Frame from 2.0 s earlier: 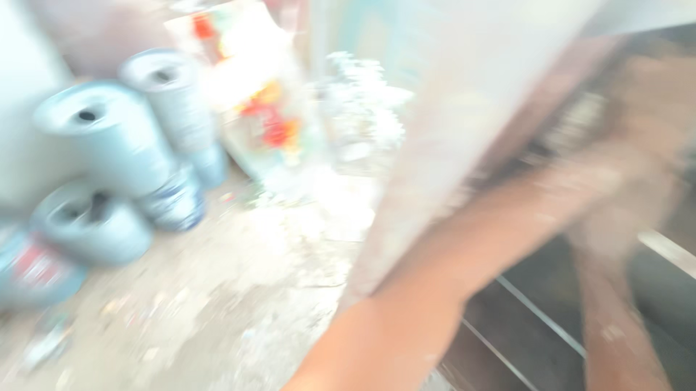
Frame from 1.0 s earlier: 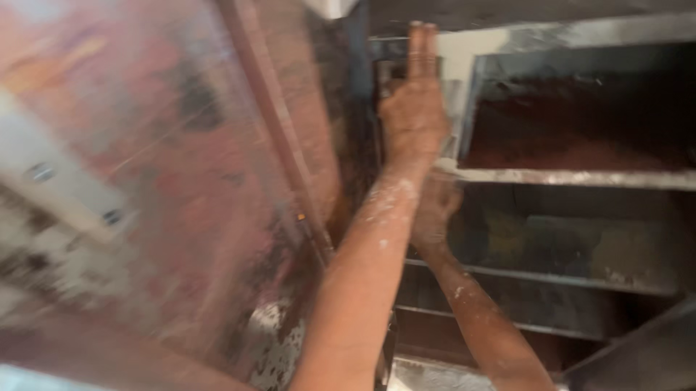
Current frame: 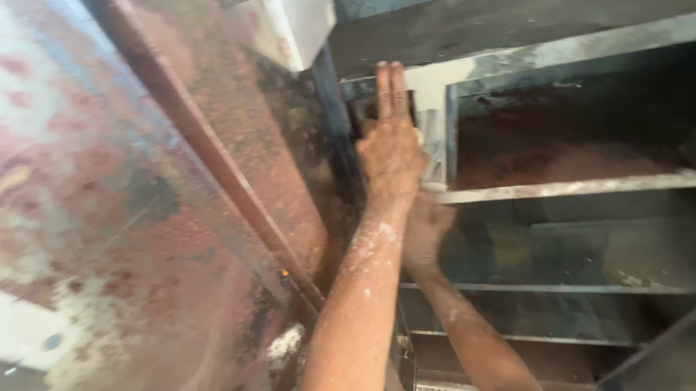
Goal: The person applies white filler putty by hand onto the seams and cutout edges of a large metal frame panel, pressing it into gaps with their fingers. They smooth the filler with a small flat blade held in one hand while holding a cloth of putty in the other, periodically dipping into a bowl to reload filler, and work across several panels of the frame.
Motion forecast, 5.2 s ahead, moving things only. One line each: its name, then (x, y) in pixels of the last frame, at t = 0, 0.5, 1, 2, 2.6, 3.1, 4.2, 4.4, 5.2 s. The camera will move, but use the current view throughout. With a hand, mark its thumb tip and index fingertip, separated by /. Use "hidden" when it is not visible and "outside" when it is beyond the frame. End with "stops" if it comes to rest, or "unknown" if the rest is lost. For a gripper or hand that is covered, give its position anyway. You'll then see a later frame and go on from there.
crumpled beige cloth: (416, 138) (403, 141) (405, 143) (429, 204) (456, 334) (502, 360) (457, 285) (448, 287) (488, 356)
folded gray sandpaper: (460, 189) (453, 194) (453, 221) (452, 266) (484, 313) (533, 350) (506, 338) (518, 303) (476, 307)
left hand: (406, 148)/(387, 60) (393, 156)/(383, 67) (400, 158)/(381, 65) (440, 224)/(448, 197) (463, 300)/(466, 293) (520, 348)/(515, 330) (464, 269)/(456, 267) (451, 273)/(440, 262) (461, 290)/(466, 282)
right hand: (429, 220)/(433, 195) (427, 221)/(427, 197) (440, 222)/(449, 201) (464, 283)/(457, 270) (511, 318)/(511, 320) (555, 342)/(543, 332) (530, 332)/(507, 305) (546, 293)/(532, 280) (505, 309)/(482, 299)

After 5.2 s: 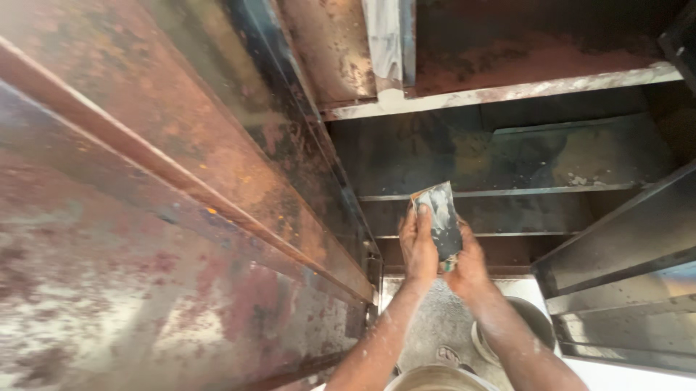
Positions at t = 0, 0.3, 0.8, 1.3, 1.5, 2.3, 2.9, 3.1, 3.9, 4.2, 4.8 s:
crumpled beige cloth: (447, 262) (488, 215) (450, 178) (357, 2) (371, 82) (476, 3) (480, 9) (477, 11) (468, 35) (440, 77) (410, 60)
folded gray sandpaper: (438, 219) (404, 206) (431, 198) (356, 161) (366, 179) (399, 103) (400, 107) (391, 103) (399, 97) (394, 106) (353, 119)
left hand: (423, 206)/(429, 198) (406, 202)/(415, 197) (453, 216)/(417, 175) (388, 175)/(335, 149) (379, 174)/(347, 165) (440, 95)/(396, 79) (445, 93)/(393, 86) (447, 95)/(393, 92) (445, 97)/(392, 89) (431, 95)/(382, 88) (393, 131)/(354, 105)
right hand: (465, 219)/(444, 211) (499, 202)/(481, 188) (445, 176)/(451, 153) (369, 21)/outside (387, 103)/(361, 91) (468, 31)/outside (479, 34)/(481, 3) (472, 32)/(479, 5) (461, 56)/(464, 40) (444, 91)/(437, 89) (416, 78)/(405, 69)

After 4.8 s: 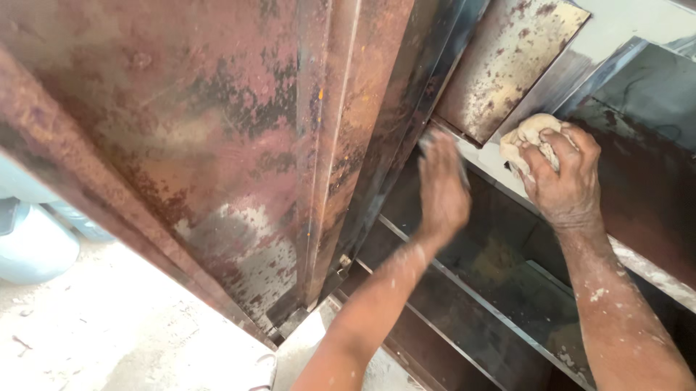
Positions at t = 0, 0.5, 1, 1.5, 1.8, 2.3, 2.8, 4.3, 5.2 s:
crumpled beige cloth: (532, 144) (532, 140) (530, 141) (536, 142) (562, 140) (540, 149) (544, 137) (579, 131) (618, 144)
folded gray sandpaper: (440, 150) (453, 159) (458, 163) (489, 180) (489, 166) (511, 194) (484, 175) (503, 161) (530, 190)
left hand: (462, 186)/(452, 140) (467, 188)/(460, 144) (461, 190)/(461, 143) (529, 208)/(495, 179) (534, 212)/(503, 176) (537, 220)/(515, 177) (478, 174)/(493, 171) (547, 186)/(515, 142) (544, 237)/(554, 187)
right hand: (521, 162)/(523, 147) (523, 159)/(525, 145) (521, 158)/(526, 142) (530, 160)/(536, 143) (547, 155)/(561, 142) (530, 164)/(536, 152) (537, 154)/(542, 136) (554, 147)/(576, 129) (592, 153)/(637, 140)

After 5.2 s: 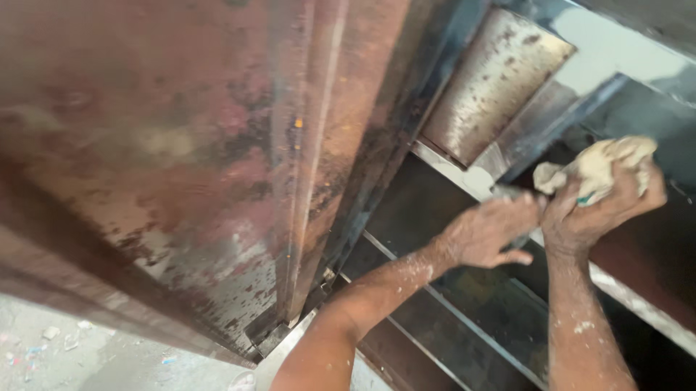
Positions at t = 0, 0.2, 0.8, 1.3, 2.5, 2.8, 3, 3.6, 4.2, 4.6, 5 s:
crumpled beige cloth: (600, 168) (611, 185) (426, 212) hidden (377, 247) (398, 236) (443, 203) (439, 197) (438, 203) stops
folded gray sandpaper: (515, 209) (510, 207) (390, 212) (437, 272) (523, 212) (533, 217) (536, 217) (525, 217) (521, 175) (494, 206) (453, 194)
left hand: (529, 256)/(538, 207) (519, 251)/(526, 209) (374, 201)/(389, 209) (421, 264)/(441, 278) (396, 236)/(394, 216) (422, 224)/(417, 194) (449, 215)/(454, 163) (429, 210)/(451, 149) (438, 205)/(456, 154) (428, 209)/(458, 155) (425, 203)/(457, 155)
right hand: (575, 176)/(618, 165) (578, 187)/(620, 179) (424, 240)/(418, 221) (413, 279)/(451, 275) (469, 207)/(517, 197) (479, 214)/(521, 200) (483, 216)/(527, 203) (473, 216)/(516, 199) (490, 183)/(527, 181) (485, 224)/(521, 212) (452, 224)/(499, 193)

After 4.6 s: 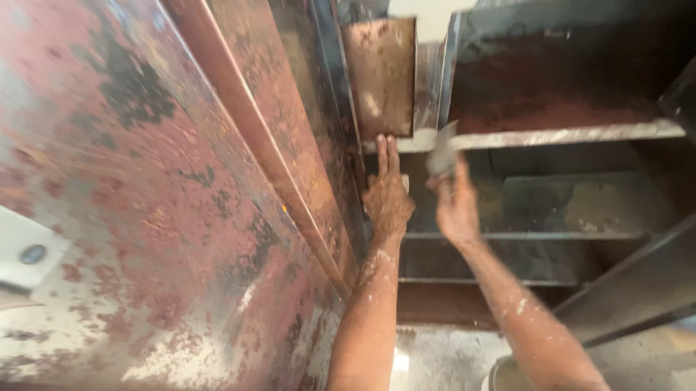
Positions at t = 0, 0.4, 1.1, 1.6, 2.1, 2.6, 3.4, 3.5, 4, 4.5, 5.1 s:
crumpled beige cloth: (405, 184) (404, 184) (404, 184) (393, 185) (384, 175) (379, 181) (419, 224) (410, 225) (385, 198) (374, 203) (389, 201)
folded gray sandpaper: (442, 151) (407, 167) (417, 156) (396, 151) (395, 147) (391, 144) (487, 156) (483, 156) (425, 159) (420, 157) (469, 159)
left hand: (400, 190)/(388, 137) (395, 188)/(387, 137) (399, 195)/(383, 136) (392, 198)/(387, 176) (397, 162)/(382, 135) (393, 167)/(381, 139) (424, 226)/(423, 219) (422, 214)/(419, 207) (389, 179)/(380, 156) (368, 181)/(362, 168) (383, 181)/(373, 158)
right hand: (447, 169)/(463, 140) (425, 187)/(437, 140) (422, 186)/(410, 159) (402, 175)/(390, 150) (392, 182)/(386, 162) (397, 185)/(392, 165) (444, 172)/(479, 151) (434, 168)/(460, 144) (411, 171)/(419, 147) (403, 176)/(414, 151) (432, 173)/(447, 155)

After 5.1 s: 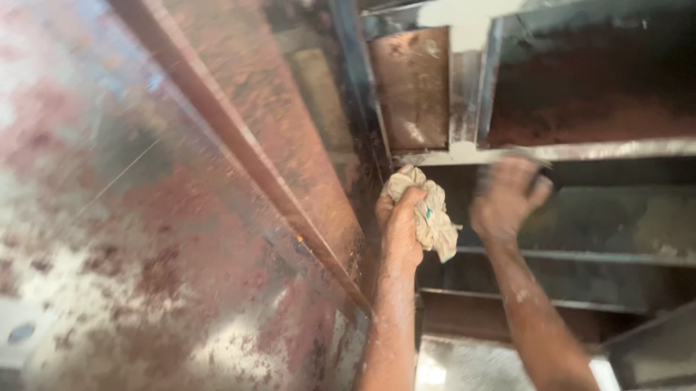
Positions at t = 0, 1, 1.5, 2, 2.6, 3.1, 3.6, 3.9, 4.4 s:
crumpled beige cloth: (425, 211) (421, 212) (428, 214) (430, 214) (448, 225) (485, 286) (517, 366) (493, 325) (535, 360)
folded gray sandpaper: (519, 165) (463, 130) (431, 151) (493, 181) (517, 140) (609, 297) outside (516, 249) (605, 357)
small metal door with cutout: outside outside outside outside outside outside outside (613, 124) (415, 160)
left hand: (419, 190)/(410, 166) (423, 192)/(406, 163) (415, 193)/(400, 169) (425, 194)/(408, 167) (440, 204)/(424, 181) (459, 252)/(479, 248) (504, 331)/(517, 331) (482, 294)/(497, 292) (524, 335)/(546, 336)
right hand: (476, 179)/(494, 160) (422, 167)/(450, 137) (417, 183)/(424, 147) (482, 212)/(498, 177) (504, 170)/(511, 135) (642, 309)/(664, 267) outside (530, 278)/(526, 231) (613, 361)/(615, 354)

